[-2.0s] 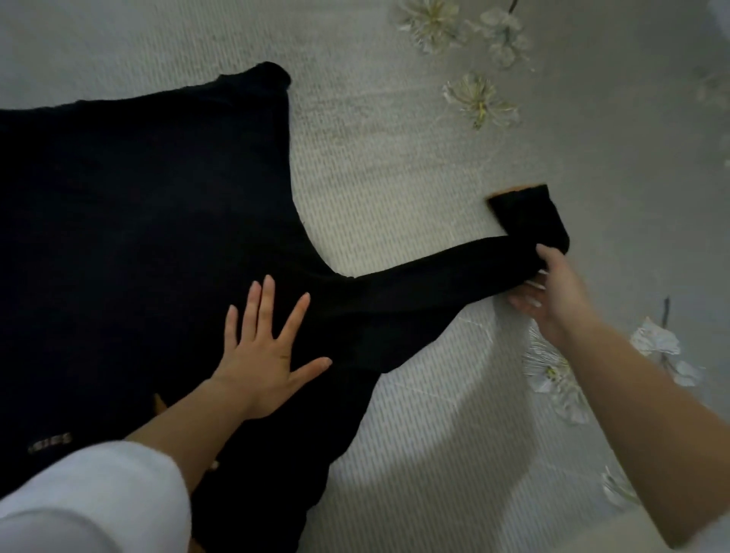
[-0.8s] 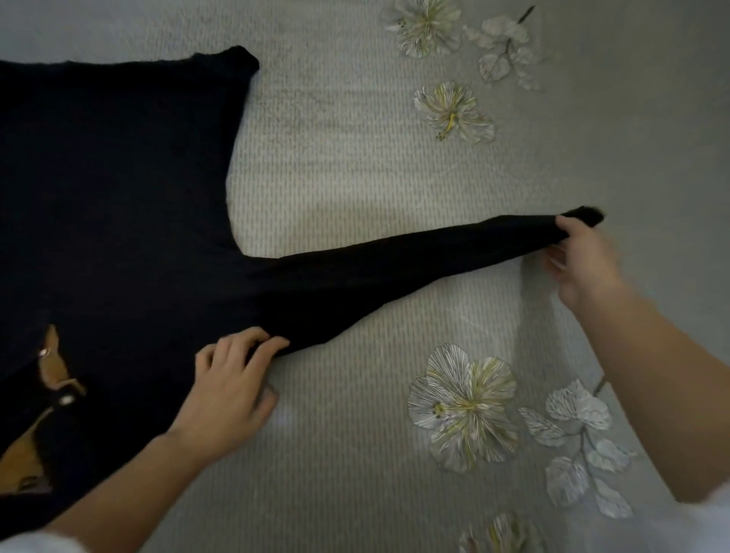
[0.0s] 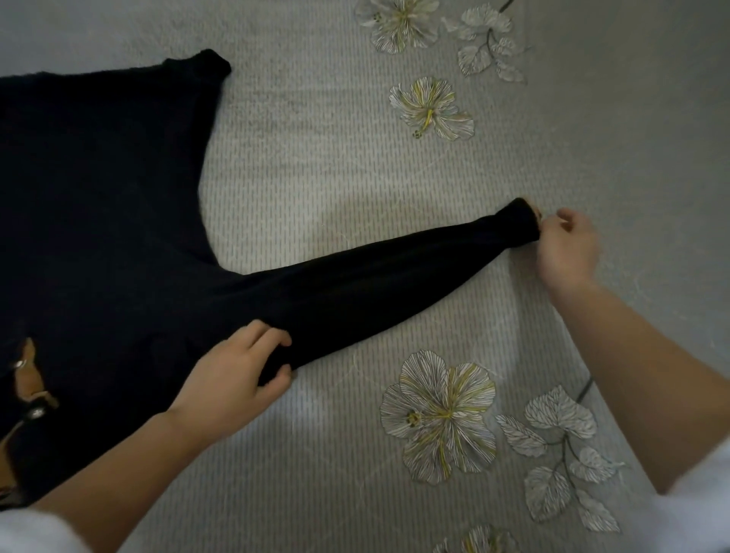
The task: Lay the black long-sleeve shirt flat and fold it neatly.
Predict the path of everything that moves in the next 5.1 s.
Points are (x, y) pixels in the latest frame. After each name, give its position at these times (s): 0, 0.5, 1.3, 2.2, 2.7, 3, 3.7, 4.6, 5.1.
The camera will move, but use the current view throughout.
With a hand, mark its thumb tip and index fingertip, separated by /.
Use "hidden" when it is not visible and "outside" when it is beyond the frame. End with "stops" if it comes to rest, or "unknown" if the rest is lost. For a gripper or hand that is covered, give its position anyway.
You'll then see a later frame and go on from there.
black long-sleeve shirt: (80, 257) (88, 253) (88, 257) (97, 263) (121, 261) (125, 261) (41, 282) (21, 274) (52, 261)
left hand: (292, 368)/(291, 344) (298, 373)/(279, 378) (279, 387)/(258, 388) (323, 393)/(335, 343) (328, 396)/(339, 344) (325, 399)/(342, 349) (295, 378)/(291, 325) outside (26, 162)/(30, 146)
right hand: (548, 218)/(554, 212) (555, 189)/(559, 200) (603, 135)/(598, 186) (563, 288)/(559, 289) (549, 309)/(549, 305) (586, 358)/(584, 352) (458, 257)/(458, 263) (106, 290)/(114, 280) (141, 316)/(145, 311)

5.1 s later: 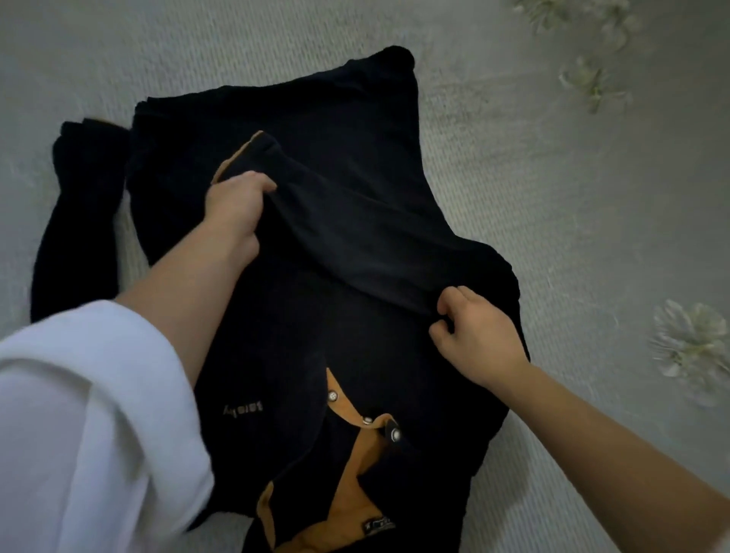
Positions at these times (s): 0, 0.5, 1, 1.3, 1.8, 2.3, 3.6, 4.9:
black long-sleeve shirt: (325, 285) (318, 285) (303, 294) (310, 290) (284, 328) (275, 341) (297, 317) (323, 318)
left hand: (274, 184)/(264, 168) (237, 192)/(198, 147) (142, 257)/(93, 211) (65, 344)/(22, 344) outside outside (196, 499)/(188, 428) (235, 485)/(253, 439)
right hand: (436, 320)/(441, 315) (391, 300)/(396, 272) (318, 319)/(318, 262) (209, 437)/(178, 372) (230, 469)/(199, 395) (224, 466)/(193, 395) (304, 231)/(316, 225) (415, 293)/(407, 257)

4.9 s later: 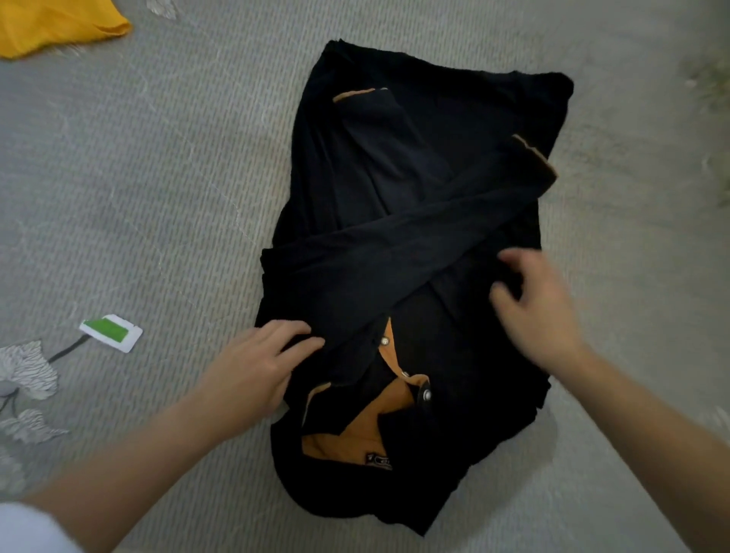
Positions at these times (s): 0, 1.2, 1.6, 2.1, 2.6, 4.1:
black long-sleeve shirt: (411, 274) (408, 368) (424, 303) (414, 292) (407, 302) (408, 257)
left hand: (289, 368)/(313, 342) (331, 494)/(327, 539) (335, 268)/(348, 279) (315, 165)/(312, 150) (263, 113)/(262, 110) (330, 185)/(324, 147)
right hand: (494, 288)/(500, 256) (477, 505)/(481, 523) (506, 285)/(493, 277) (528, 182)/(533, 162) (538, 166)/(532, 167) (485, 216)/(504, 180)

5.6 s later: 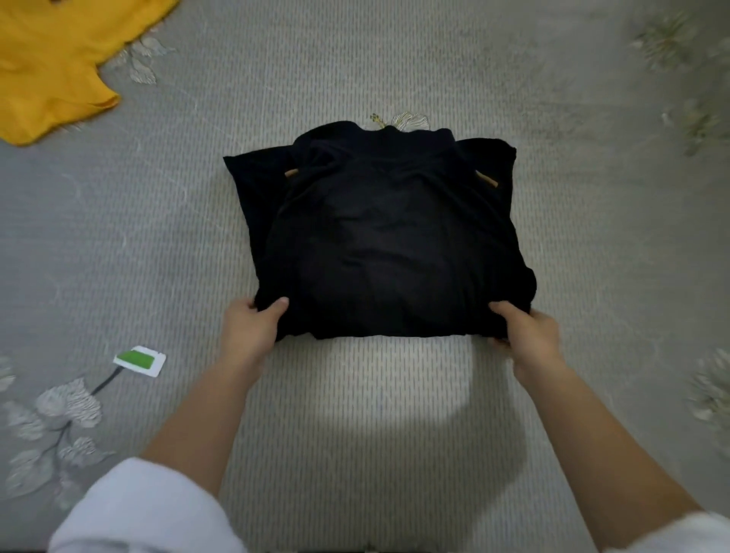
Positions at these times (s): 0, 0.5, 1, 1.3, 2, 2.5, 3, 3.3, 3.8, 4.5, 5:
black long-sleeve shirt: (382, 239) (397, 297) (392, 299) (394, 301) (314, 300) (294, 318) (293, 305) (291, 302) (309, 309) (369, 311) (370, 311)
left hand: (284, 292)/(280, 291) (269, 375)/(236, 350) (384, 351)/(363, 299) (388, 351)/(384, 303) (224, 294)/(269, 292) (261, 334)/(250, 306) (249, 318)/(248, 308) (270, 328)/(260, 309) (276, 344)/(274, 319) (358, 391)/(364, 405) (292, 250)/(289, 245)
right hand: (491, 302)/(492, 304) (549, 369)/(558, 370) (516, 338)/(548, 339) (509, 338)/(513, 342) (255, 344)/(259, 312) (290, 279)/(258, 249) (352, 320)/(358, 299) (300, 390)/(342, 340) (392, 385)/(388, 378) (484, 289)/(493, 282) (468, 334)/(469, 344)

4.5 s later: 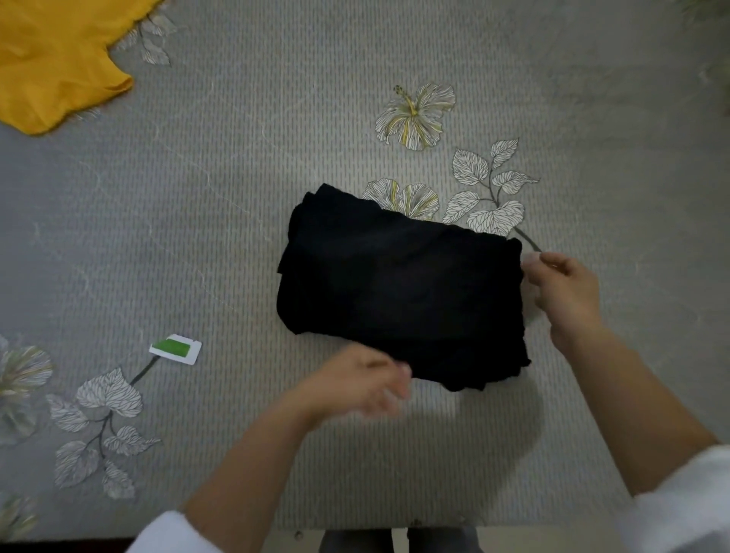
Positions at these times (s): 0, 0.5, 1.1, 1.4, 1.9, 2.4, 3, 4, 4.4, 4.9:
black long-sleeve shirt: (401, 291) (414, 287) (407, 298) (454, 344) outside hidden hidden outside outside outside
left hand: (406, 368)/(411, 382) (329, 228)/(326, 224) (330, 267)/(320, 251) (369, 311)/(361, 283) outside unknown
right hand: (524, 262)/(532, 255) (511, 308)/(513, 318) (470, 303)/(480, 300) (513, 330)/(523, 314) outside unknown

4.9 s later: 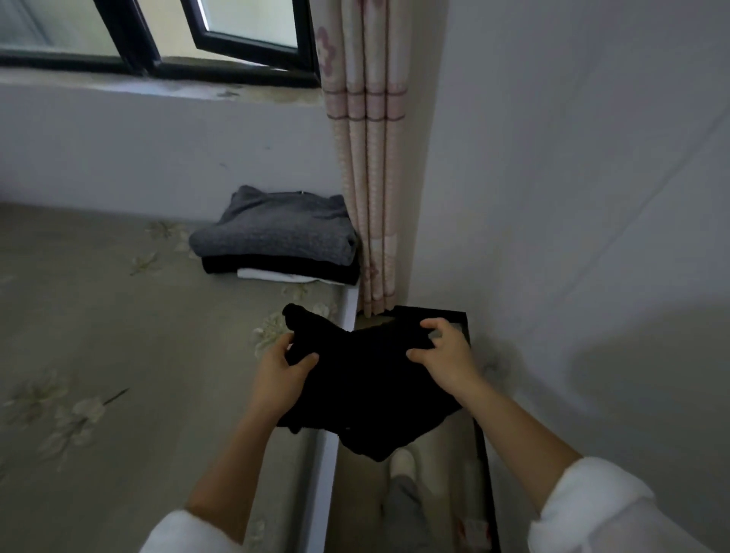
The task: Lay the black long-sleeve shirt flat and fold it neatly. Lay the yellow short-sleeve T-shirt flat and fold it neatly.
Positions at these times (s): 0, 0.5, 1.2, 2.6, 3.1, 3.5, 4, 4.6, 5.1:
black long-sleeve shirt: (365, 382) (327, 237) (267, 173) (283, 187) (283, 187) hidden hidden hidden hidden
left hand: (316, 351)/(313, 337) (281, 230)/(278, 222) (222, 156)/(216, 156) (243, 279)/(222, 282) outside unknown
right hand: (404, 350)/(415, 321) (361, 230)/(363, 216) (308, 181)/(314, 177) (278, 273)/(272, 260) outside/(117, 529) unknown

